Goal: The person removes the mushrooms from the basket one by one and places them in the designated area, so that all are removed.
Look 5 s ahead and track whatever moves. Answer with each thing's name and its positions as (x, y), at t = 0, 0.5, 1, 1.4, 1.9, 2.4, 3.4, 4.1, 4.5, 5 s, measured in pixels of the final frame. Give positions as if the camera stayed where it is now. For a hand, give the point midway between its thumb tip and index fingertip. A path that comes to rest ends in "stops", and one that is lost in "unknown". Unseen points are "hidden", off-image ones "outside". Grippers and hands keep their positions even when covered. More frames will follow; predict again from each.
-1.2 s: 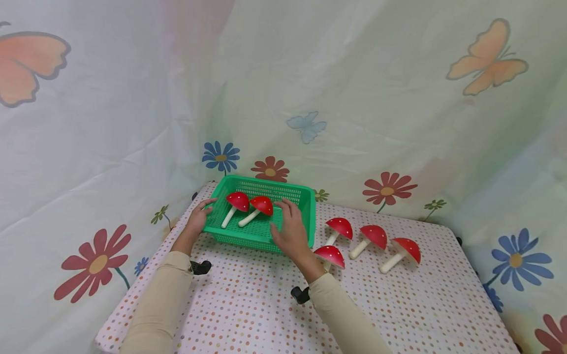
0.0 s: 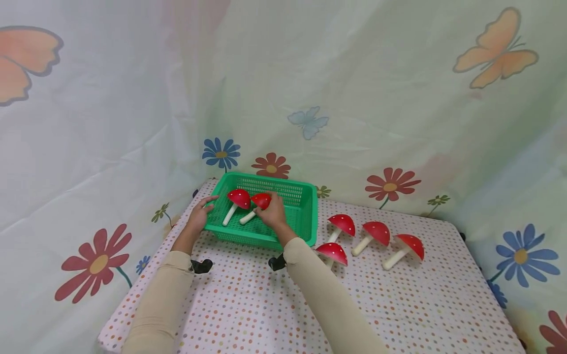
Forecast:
red-capped toy mushroom with white stem: (259, 204) (256, 206) (256, 206) (257, 204) (258, 203) (260, 202) (273, 194) (332, 209) (357, 226) (370, 256)
right hand: (273, 201) (273, 209) (276, 207) (277, 205) (276, 204) (278, 203) (300, 190) (361, 210) (389, 232) (403, 261)

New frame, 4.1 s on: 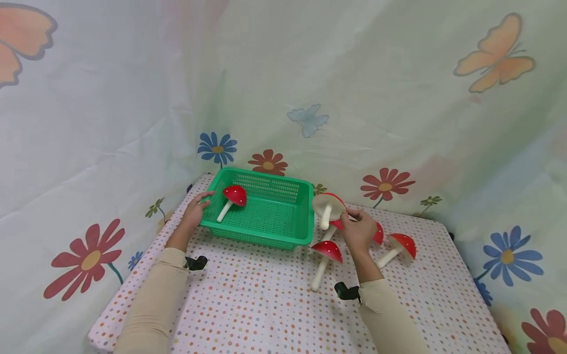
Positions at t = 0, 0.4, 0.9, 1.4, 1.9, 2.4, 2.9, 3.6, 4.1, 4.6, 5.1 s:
red-capped toy mushroom with white stem: (329, 208) (353, 226) (364, 255) (364, 258) (359, 266) stops
right hand: (357, 210) (384, 232) (395, 260) (394, 267) (388, 272) (384, 278) (350, 266) (262, 201) (254, 200) stops

